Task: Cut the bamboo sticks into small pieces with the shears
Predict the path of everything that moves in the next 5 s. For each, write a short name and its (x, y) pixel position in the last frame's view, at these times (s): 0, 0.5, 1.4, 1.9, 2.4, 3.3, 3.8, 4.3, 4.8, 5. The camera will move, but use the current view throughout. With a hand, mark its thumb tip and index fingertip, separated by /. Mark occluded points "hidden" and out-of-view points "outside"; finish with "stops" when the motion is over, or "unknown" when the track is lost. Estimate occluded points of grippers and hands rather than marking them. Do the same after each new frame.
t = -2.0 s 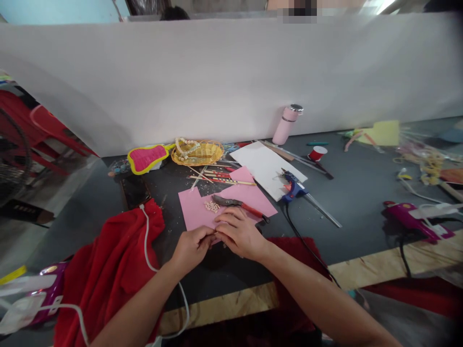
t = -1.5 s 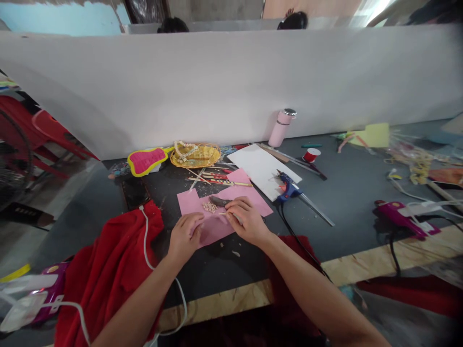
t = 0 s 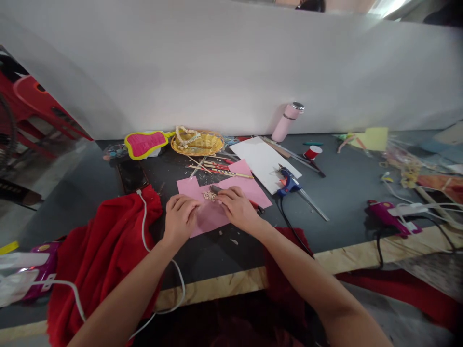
small bamboo piece: (205, 202) (202, 197) (209, 212) (212, 215) (213, 218) stops
left hand: (198, 207)/(201, 206) (193, 204)/(200, 199) (207, 215)/(211, 212) (212, 219)/(213, 217) (211, 220)/(214, 221) (212, 224)/(212, 229) (212, 224)/(212, 227) (211, 225)/(212, 225) (212, 223)/(213, 223) (211, 222)/(212, 222)
right hand: (223, 203)/(215, 200) (213, 198)/(213, 199) (212, 214)/(212, 213) (213, 217)/(214, 215) (214, 219)/(215, 218) (213, 227)/(214, 218) (214, 224)/(212, 221) stops

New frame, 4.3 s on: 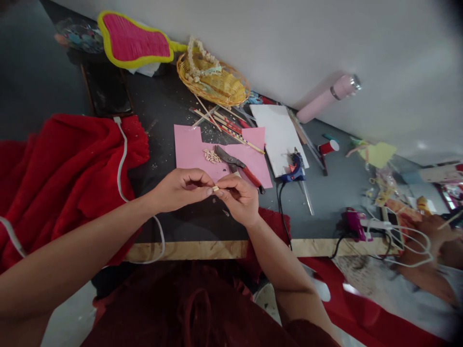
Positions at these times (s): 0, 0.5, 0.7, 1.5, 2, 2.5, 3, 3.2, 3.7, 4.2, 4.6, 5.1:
pruning shears with red and white handles: (236, 164) (236, 164) (236, 164) (236, 164) (236, 164) (236, 164) (236, 164) (236, 164) (236, 164) (241, 166) (242, 165) (258, 156)
small bamboo piece: (215, 189) (216, 187) (216, 186) (216, 185) (215, 186) (215, 184) (215, 184) (215, 184) (212, 174) (210, 170) (208, 169) (205, 164)
left hand: (214, 193)/(213, 193) (215, 190)/(214, 190) (215, 189)/(214, 188) (215, 189)/(214, 188) (215, 190)/(215, 189) (215, 188)/(215, 187) (214, 188)/(214, 188) (212, 188)/(213, 187) (212, 180)/(212, 179) (209, 175)/(208, 173) (207, 175)/(207, 173) (205, 170)/(205, 167)
right hand: (217, 191)/(215, 188) (218, 191)/(217, 187) (218, 189)/(216, 186) (218, 188)/(216, 185) (218, 189)/(216, 186) (219, 186)/(216, 184) (218, 187)/(215, 184) (219, 188)/(216, 185) (228, 173)/(223, 171) (243, 174)/(248, 173) (250, 179)/(249, 180) (251, 184)/(253, 179)

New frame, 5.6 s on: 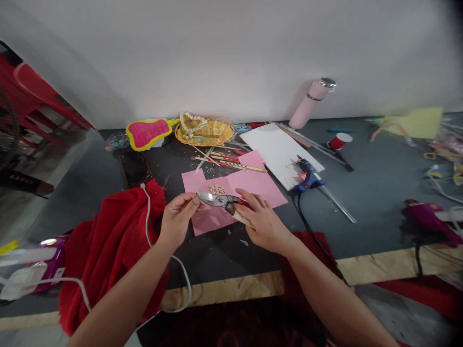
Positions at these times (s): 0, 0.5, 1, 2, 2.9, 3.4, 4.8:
left hand: (199, 201)/(200, 198) (201, 202)/(203, 199) (200, 202)/(202, 201) (203, 205)/(203, 202) (200, 205)/(204, 206) (201, 208)/(205, 212) (200, 207)/(204, 213)
right hand: (253, 224)/(232, 207) (252, 223)/(231, 207) (249, 221)/(233, 205) (242, 216)/(235, 194) (242, 219)/(234, 197) stops

